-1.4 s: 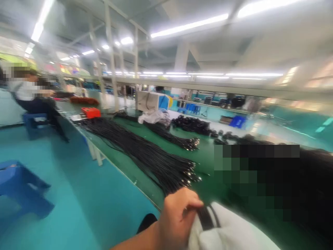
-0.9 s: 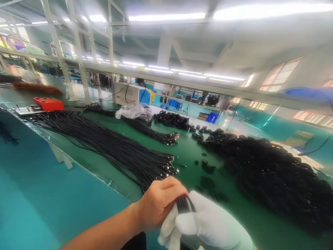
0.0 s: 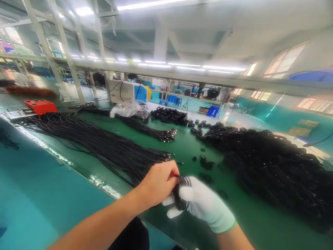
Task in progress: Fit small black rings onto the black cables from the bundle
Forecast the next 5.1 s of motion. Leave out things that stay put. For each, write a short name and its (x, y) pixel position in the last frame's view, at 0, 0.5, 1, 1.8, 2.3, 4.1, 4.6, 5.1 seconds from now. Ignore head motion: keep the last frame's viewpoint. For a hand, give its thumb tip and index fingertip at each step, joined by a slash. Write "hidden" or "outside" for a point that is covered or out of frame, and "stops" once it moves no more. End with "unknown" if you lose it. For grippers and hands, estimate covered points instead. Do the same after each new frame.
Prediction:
black cable: (182, 192) (180, 189) (183, 186) (186, 191) (225, 172) (185, 183) (205, 179) (196, 180)
small black ring: hidden hidden hidden hidden (201, 183) (189, 196) (192, 187) hidden
left hand: (176, 178)/(177, 181) (178, 180)/(177, 177) (178, 202)/(178, 199) (178, 179)/(180, 179) (202, 178)/(206, 181) (186, 203)/(189, 179) (185, 185)/(185, 191) (189, 174)/(199, 165)
right hand: (180, 192)/(167, 186) (175, 189)/(169, 186) (183, 181)/(173, 178) (180, 190)/(177, 187) (229, 165)/(215, 161) (177, 190)/(183, 166) (201, 191)/(191, 174) (195, 191)/(181, 176)

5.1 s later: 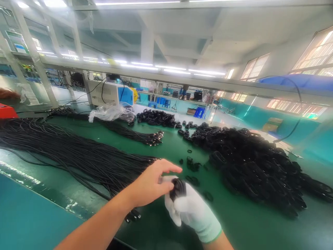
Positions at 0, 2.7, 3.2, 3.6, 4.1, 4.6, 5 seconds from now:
black cable: hidden hidden hidden (99, 181) (160, 199) (198, 177) (170, 197)
left hand: (171, 183)/(181, 172) (110, 194)/(114, 193) (85, 191)/(84, 192) (88, 170)/(95, 175) (160, 183)/(157, 190) (154, 194)/(155, 196) (167, 173)/(165, 175)

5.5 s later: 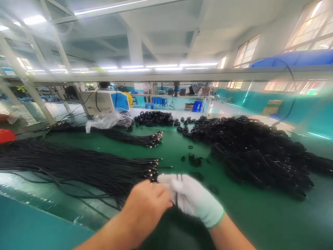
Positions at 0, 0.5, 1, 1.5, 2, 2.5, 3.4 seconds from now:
black cable: (177, 192) (181, 188) (170, 216) (179, 187) (167, 224) (170, 200) (157, 220)
right hand: (176, 180)/(168, 182) (185, 178)/(174, 173) (166, 208)/(151, 210) (180, 171)/(175, 167) (159, 222)/(146, 224) (170, 186)/(161, 179) (152, 216)/(142, 211)

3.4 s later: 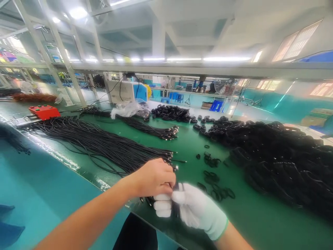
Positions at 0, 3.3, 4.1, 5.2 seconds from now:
black cable: (176, 201) (172, 216) (186, 191) (228, 166)
left hand: (175, 188)/(170, 187) (167, 204)/(186, 205) (181, 180)/(181, 178) (182, 165)/(179, 165)
right hand: (175, 196)/(164, 190) (170, 224)/(161, 209) (182, 192)/(172, 185) (222, 160)/(216, 159)

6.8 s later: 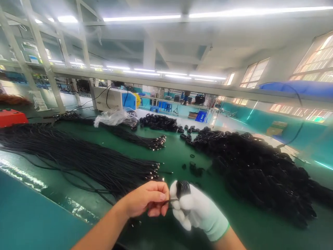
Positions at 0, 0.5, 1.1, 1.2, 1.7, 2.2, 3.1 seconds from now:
black cable: (183, 194) (183, 190) (172, 195) (173, 193) (186, 191) (179, 190) (171, 192)
small black ring: (173, 200) (169, 192) (174, 211) (171, 204) (175, 188) hidden hidden
left hand: (167, 198)/(165, 200) (166, 200)/(172, 184) (170, 215)/(171, 195) (167, 206)/(169, 199) (173, 181)/(173, 180) (175, 181)/(182, 177) (171, 188)/(168, 192)
right hand: (180, 202)/(174, 196) (173, 190)/(172, 184) (166, 204)/(169, 175) (167, 202)/(167, 179) (184, 203)/(175, 182) (187, 184)/(171, 185) (170, 197)/(164, 185)

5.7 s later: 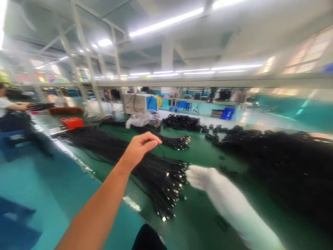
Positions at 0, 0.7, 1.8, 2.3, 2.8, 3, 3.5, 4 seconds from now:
black cable: (163, 150) (206, 198) (212, 201) (216, 197) (218, 195) (218, 187) (209, 213) (212, 189)
left hand: (158, 141)/(161, 143) (205, 188)/(203, 193) (205, 175)/(201, 176) (207, 197)/(199, 199) (187, 179)/(187, 186) (193, 199)/(193, 206) (204, 190)/(198, 192) (194, 198)/(194, 203)
right hand: (211, 167)/(190, 169) (201, 201)/(182, 204) (214, 194)/(194, 193) (216, 185)/(205, 188) (235, 184)/(210, 174) (225, 173)/(218, 176) (208, 203)/(187, 200) (216, 173)/(211, 172)

